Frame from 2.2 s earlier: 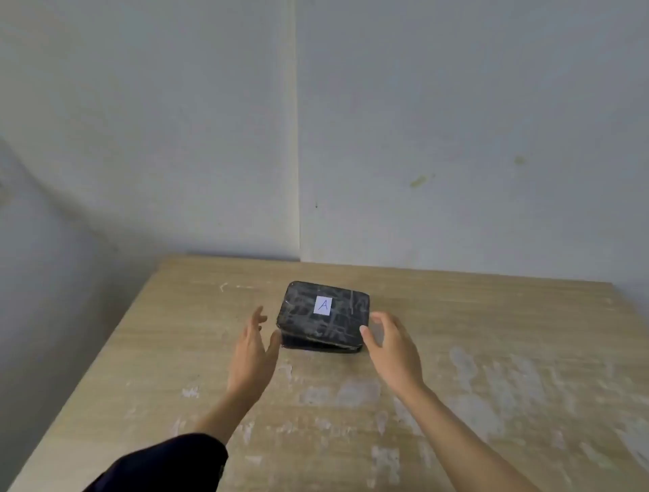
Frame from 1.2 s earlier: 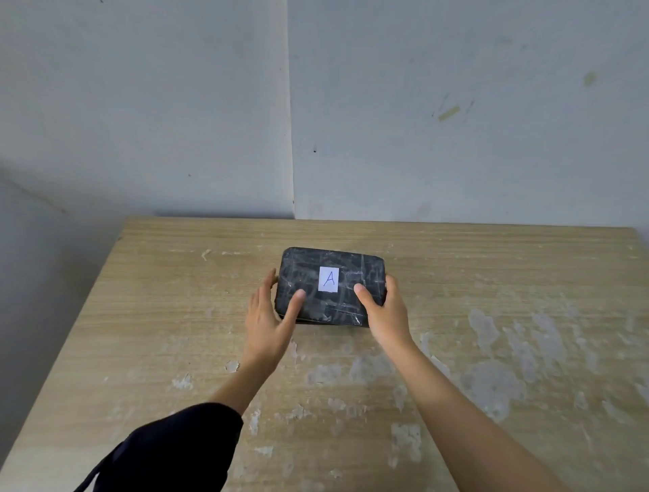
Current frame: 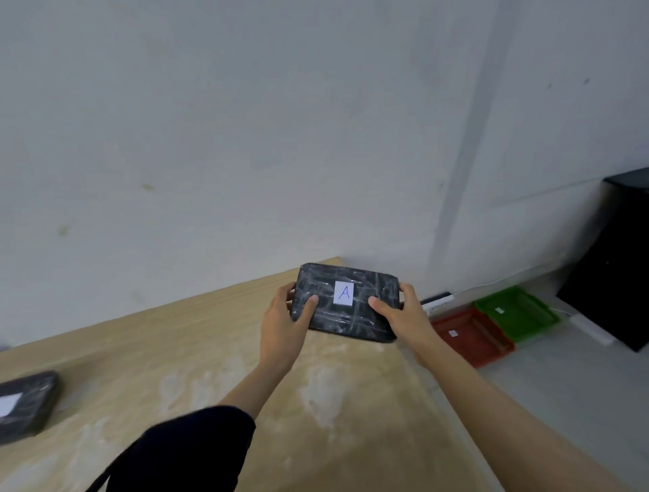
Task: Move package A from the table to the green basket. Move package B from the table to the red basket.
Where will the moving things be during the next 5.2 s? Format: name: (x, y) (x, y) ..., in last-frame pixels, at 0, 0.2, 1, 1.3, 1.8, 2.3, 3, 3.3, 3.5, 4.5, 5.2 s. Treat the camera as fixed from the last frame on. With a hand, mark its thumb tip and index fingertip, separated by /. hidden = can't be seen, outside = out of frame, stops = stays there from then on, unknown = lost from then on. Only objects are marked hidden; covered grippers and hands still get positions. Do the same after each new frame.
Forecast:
black package labeled A: (346, 301) (408, 269) (586, 246) (581, 255) (558, 286) (518, 314) (505, 321) (502, 321) (502, 320) (581, 261) hidden
left hand: (315, 296)/(300, 282) (380, 262)/(366, 254) (569, 245)/(546, 242) (568, 255)/(548, 257) (549, 286)/(534, 285) (512, 316)/(502, 315) (496, 320)/(485, 311) (495, 321)/(484, 313) (494, 321)/(484, 313) (552, 234)/(540, 228) outside/(630, 140)
right hand: (370, 297)/(387, 287) (428, 267)/(440, 260) (599, 241)/(600, 240) (594, 250)/(596, 249) (567, 285)/(568, 280) (525, 312)/(524, 306) (513, 319)/(511, 311) (509, 318)/(509, 312) (510, 324)/(505, 308) (570, 238)/(562, 238) outside/(635, 145)

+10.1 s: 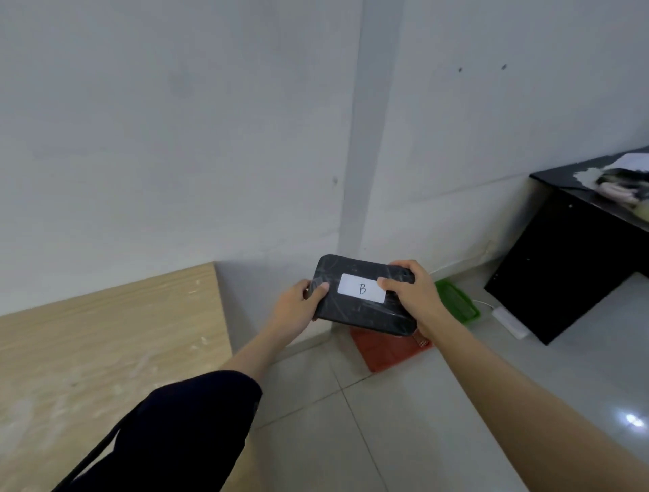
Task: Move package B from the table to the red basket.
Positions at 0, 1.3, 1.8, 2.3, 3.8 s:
black package labeled B: (363, 294) (453, 233) (420, 292) (395, 333) (379, 353)
left hand: (326, 281)/(323, 294) (433, 229)/(432, 244) (408, 294)/(403, 297) (387, 334)/(380, 337) (359, 338)/(353, 329)
right hand: (378, 279)/(388, 266) (458, 222)/(458, 211) (422, 283)/(425, 275) (398, 325)/(400, 317) (381, 343)/(382, 334)

